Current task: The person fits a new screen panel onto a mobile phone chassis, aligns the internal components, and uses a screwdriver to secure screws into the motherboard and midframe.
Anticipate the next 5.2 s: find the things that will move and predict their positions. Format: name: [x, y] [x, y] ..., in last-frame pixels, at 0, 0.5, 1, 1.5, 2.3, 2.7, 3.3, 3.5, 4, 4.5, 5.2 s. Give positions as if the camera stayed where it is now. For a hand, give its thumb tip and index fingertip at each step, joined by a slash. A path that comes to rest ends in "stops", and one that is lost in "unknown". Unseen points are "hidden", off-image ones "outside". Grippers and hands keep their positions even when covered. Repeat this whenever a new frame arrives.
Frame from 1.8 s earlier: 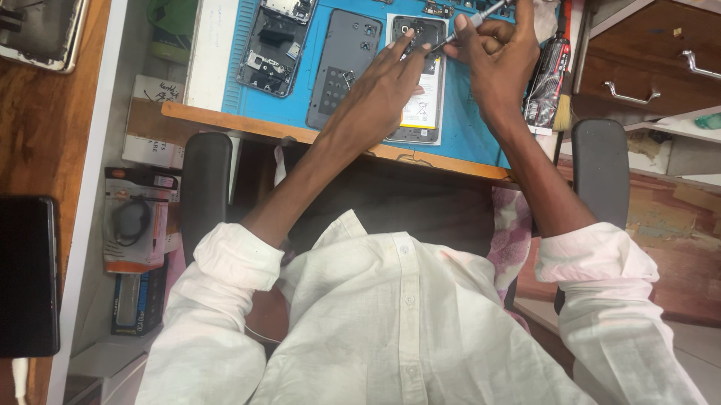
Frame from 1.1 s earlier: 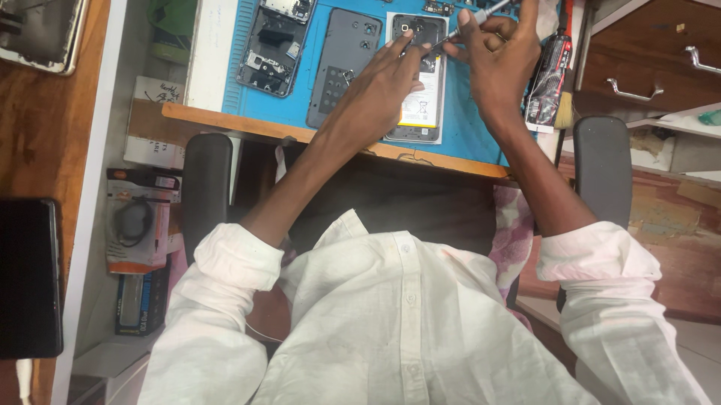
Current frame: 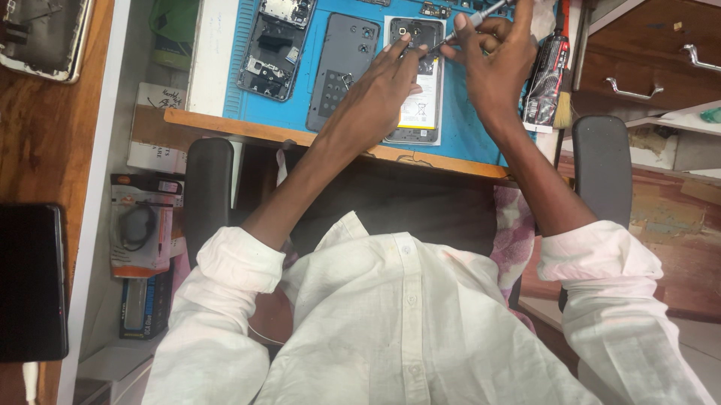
silver precision screwdriver: [471, 24] [471, 23] [460, 22] [451, 21] [454, 18] [456, 13] [446, 16] [453, 14] [447, 18] [451, 44] [440, 52]
left hand: [413, 84]/[419, 49] [416, 85]/[418, 50] [416, 85]/[418, 50] [413, 81]/[410, 59] [401, 100]/[402, 74] [403, 98]/[404, 70] [404, 98]/[398, 75] [404, 98]/[401, 71] [405, 99]/[402, 72] [403, 102]/[400, 84] [403, 102]/[401, 75]
right hand: [463, 25]/outside [463, 25]/outside [451, 26]/outside [441, 34]/outside [436, 28]/outside [449, 29]/outside [438, 32]/outside [437, 27]/outside [445, 36]/outside [442, 51]/[470, 3] [429, 61]/[454, 7]

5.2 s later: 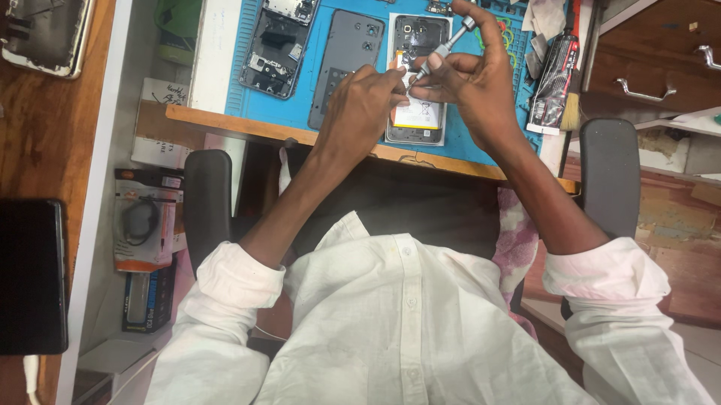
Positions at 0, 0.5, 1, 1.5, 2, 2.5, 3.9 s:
silver precision screwdriver: [443, 51] [442, 50] [442, 47] [431, 54] [435, 51] [468, 25] [462, 23]
left hand: [405, 100]/[403, 73] [393, 101]/[401, 76] [397, 100]/[400, 79] [401, 100]/[399, 75] [401, 100]/[397, 79] [396, 99]/[401, 74] [399, 85]/[410, 61]
right hand: [432, 60]/[459, 5] [431, 59]/[457, 6] [429, 57]/[459, 1] [412, 74]/[436, 16] [423, 68]/[453, 13] [458, 28]/outside [453, 30]/outside

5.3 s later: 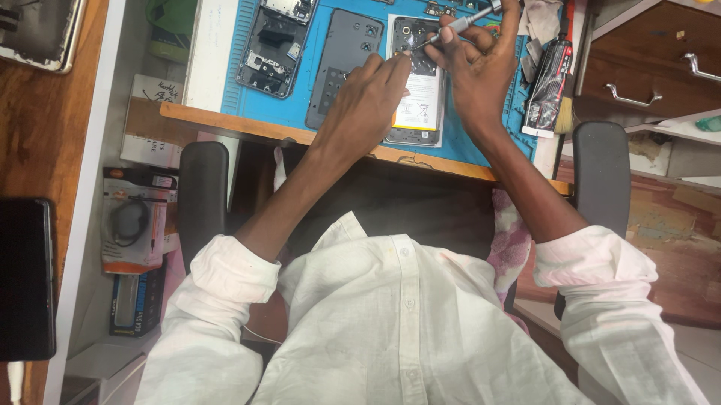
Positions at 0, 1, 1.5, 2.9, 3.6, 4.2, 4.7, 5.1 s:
silver precision screwdriver: [457, 26] [458, 25] [462, 23] [468, 24] [456, 41] [456, 76] [473, 46] [465, 57]
left hand: [403, 89]/[405, 62] [403, 87]/[406, 51] [397, 87]/[406, 50] [396, 94]/[401, 68] [372, 120]/[372, 116] [369, 153]/[368, 139] [404, 113]/[407, 93] [405, 119]/[407, 93]
right hand: [448, 33]/outside [448, 33]/outside [447, 32]/outside [454, 36]/outside [440, 54]/outside [442, 92]/[496, 35] [467, 52]/outside [453, 64]/[502, 6]

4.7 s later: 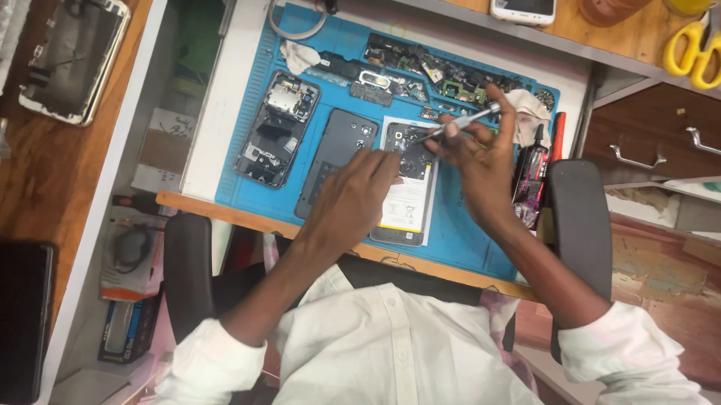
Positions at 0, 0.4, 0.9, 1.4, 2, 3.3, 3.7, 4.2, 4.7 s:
silver precision screwdriver: [456, 125] [449, 134] [449, 135] [451, 134] [453, 134] [436, 143] [442, 136] [444, 131] [447, 129]
left hand: [392, 180]/[395, 164] [394, 184]/[396, 162] [393, 185]/[396, 164] [388, 190]/[401, 173] [387, 191]/[400, 177] [383, 190]/[398, 174] [383, 191]/[396, 173] [382, 192]/[395, 173] [391, 188]/[397, 170]
right hand: [450, 130]/[493, 90] [438, 139]/[480, 95] [437, 143]/[481, 96] [437, 143]/[487, 95] [441, 140]/[488, 98] [425, 151]/[468, 101] [430, 143]/[475, 84] [433, 138]/[473, 82] [437, 133]/[482, 82]

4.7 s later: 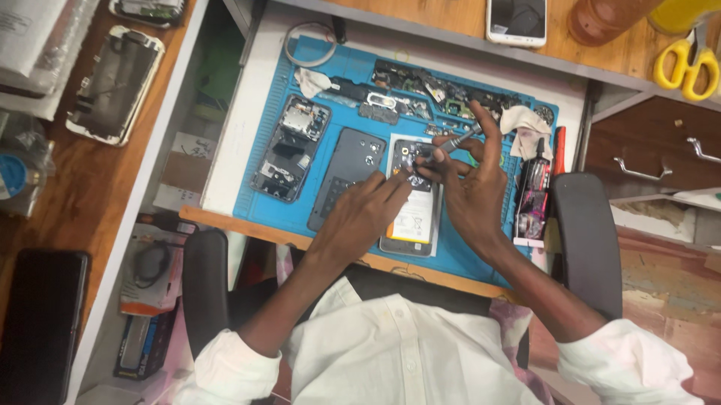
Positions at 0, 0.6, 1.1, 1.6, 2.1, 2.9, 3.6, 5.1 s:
silver precision screwdriver: [447, 147] [443, 147] [443, 148] [445, 148] [434, 152] [422, 161] stops
left hand: [397, 204]/[402, 187] [397, 207]/[403, 192] [398, 207]/[400, 194] [400, 207]/[402, 189] [400, 207]/[401, 190] [399, 206]/[399, 192] [398, 209]/[397, 198] [387, 210]/[391, 203]
right hand: [438, 151]/[477, 104] [437, 153]/[471, 105] [436, 155]/[470, 107] [438, 154]/[472, 110] [433, 162]/[452, 118] [434, 177]/[417, 139] [423, 170]/[411, 135] [425, 168]/[414, 130]

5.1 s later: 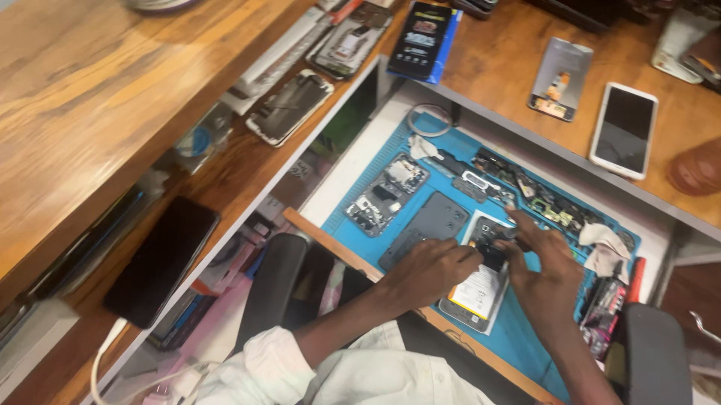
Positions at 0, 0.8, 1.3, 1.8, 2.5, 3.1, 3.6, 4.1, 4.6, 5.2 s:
silver precision screwdriver: [506, 235] [499, 233] [505, 230] [507, 232] [522, 237] [515, 239] [533, 228] [518, 226] stops
left hand: [458, 270]/[465, 266] [469, 266]/[473, 258] [470, 267]/[470, 259] [467, 263]/[470, 257] [470, 251]/[469, 244] [467, 253]/[470, 245] [466, 252]/[466, 251] [469, 258]/[465, 253] [459, 246]/[464, 239] [466, 258]/[472, 250]
right hand: [508, 245]/[512, 210] [507, 241]/[502, 207] [507, 241]/[507, 203] [504, 242]/[512, 205] [510, 242]/[559, 209] [502, 246]/[547, 212] [519, 231]/[572, 204] [502, 230]/[552, 198] [497, 230]/[546, 197] [495, 233]/[538, 199]

